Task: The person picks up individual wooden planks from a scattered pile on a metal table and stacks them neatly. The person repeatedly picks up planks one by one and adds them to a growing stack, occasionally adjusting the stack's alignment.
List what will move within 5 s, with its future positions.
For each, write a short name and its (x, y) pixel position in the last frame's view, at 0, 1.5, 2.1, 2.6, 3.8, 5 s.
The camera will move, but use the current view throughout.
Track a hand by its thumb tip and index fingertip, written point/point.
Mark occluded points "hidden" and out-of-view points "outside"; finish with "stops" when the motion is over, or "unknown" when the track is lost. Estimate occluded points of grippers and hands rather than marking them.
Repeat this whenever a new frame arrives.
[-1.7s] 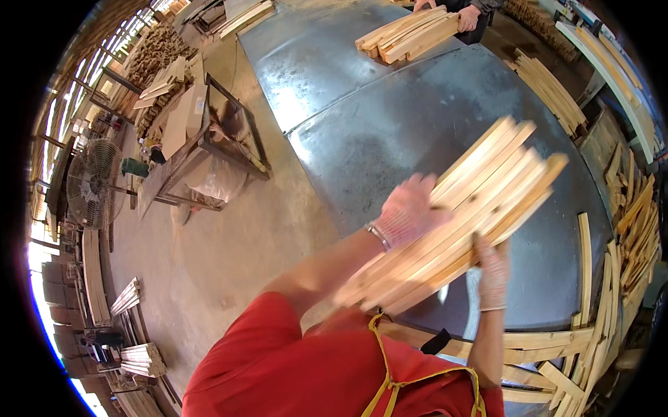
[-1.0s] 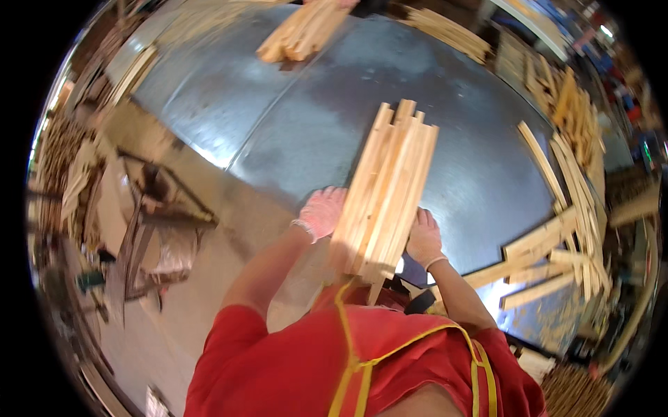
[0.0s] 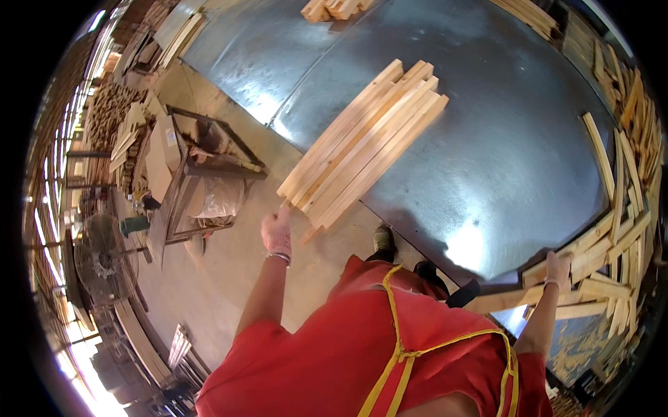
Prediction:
light wooden plank: (517, 297) (540, 273) (503, 162) hidden hidden hidden
light wooden plank: hidden (611, 227) (586, 207) (527, 226) hidden hidden
light wooden plank: hidden hidden (624, 252) (624, 252) (587, 225) (579, 230)
left hand: (289, 206)/(284, 209) (423, 230)/(433, 199) (411, 179)/(412, 157) (448, 232)/(448, 221) (533, 232)/(547, 209) (378, 187)/(374, 159)
right hand: (553, 251)/(573, 251) (516, 255)/(533, 268) (577, 213)/(580, 205) (481, 231)/(480, 216) (592, 226)/(595, 219) (602, 242)/(604, 246)

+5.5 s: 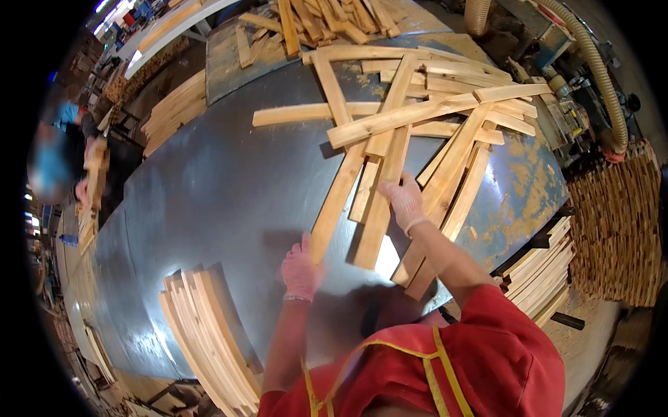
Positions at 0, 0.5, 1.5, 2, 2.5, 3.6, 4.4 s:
light wooden plank: (336, 203) (274, 308) hidden hidden hidden hidden hidden
light wooden plank: (384, 196) (306, 282) hidden hidden hidden hidden hidden
light wooden plank: (397, 119) (397, 119) (397, 119) (250, 293) (242, 306) (229, 319) hidden
light wooden plank: (382, 138) (382, 138) (382, 138) (322, 191) (249, 298) (228, 300) hidden
light wooden plank: hidden hidden (342, 154) (268, 214) (246, 191) stops
light wooden plank: (433, 214) (433, 214) (433, 214) (433, 214) (433, 214) (275, 230) hidden
left hand: (324, 267)/(306, 242) (300, 347)/(286, 331) (287, 314)/(267, 300) (291, 324)/(269, 317) (272, 335)/(251, 326) (257, 352)/(254, 353) (230, 381)/(223, 378)
right hand: (383, 181)/(388, 175) (303, 309)/(303, 288) (341, 187)/(330, 167) (318, 225)/(317, 210) (285, 319)/(284, 302) (289, 272)/(285, 241) (302, 263)/(291, 253)

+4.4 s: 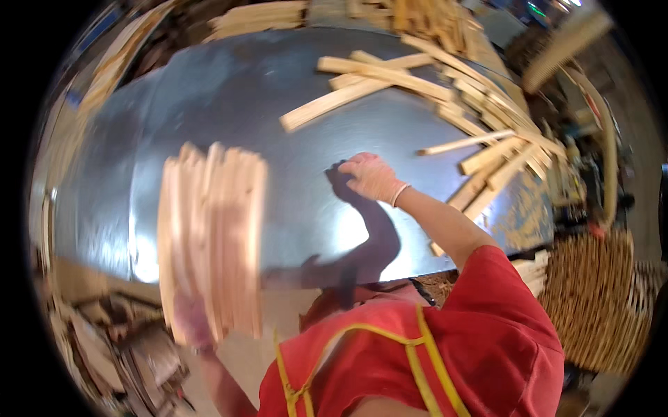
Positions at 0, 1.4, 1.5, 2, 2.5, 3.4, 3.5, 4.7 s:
light wooden plank: (467, 142) (372, 167) (330, 205) (273, 243) (272, 234) (272, 234) (272, 234) hidden
light wooden plank: hidden hidden hidden hidden hidden (454, 147) (454, 147) (441, 162)
left hand: (203, 289)/(193, 284) (266, 289)/(252, 276) (260, 303)/(241, 295) (230, 330)/(233, 324) (235, 368)/(232, 356) (238, 256)/(211, 242) (239, 256)/(211, 239) (392, 225)/(384, 186)
right hand: (358, 182)/(350, 171) (367, 154)/(367, 161) (329, 173)/(333, 182) (285, 215)/(287, 199) (216, 224)/(209, 223) (245, 247)/(252, 243) (257, 239)/(261, 235) (408, 184)/(400, 178)

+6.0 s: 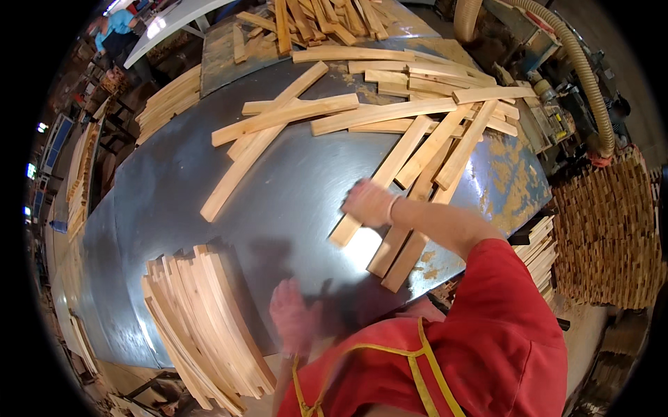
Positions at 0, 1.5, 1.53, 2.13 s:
light wooden plank: (382, 179) (244, 317) stops
light wooden plank: (430, 146) (430, 146) (434, 144) (393, 199)
light wooden plank: (493, 94) (493, 94) (493, 94) (409, 107)
left hand: (315, 307)/(290, 279) (278, 342)/(251, 328) (284, 338)/(258, 322) (348, 268)/(330, 238)
right hand: (361, 216)/(355, 209) (360, 221)/(343, 208) (385, 203)/(369, 191) (404, 140)/(389, 105)

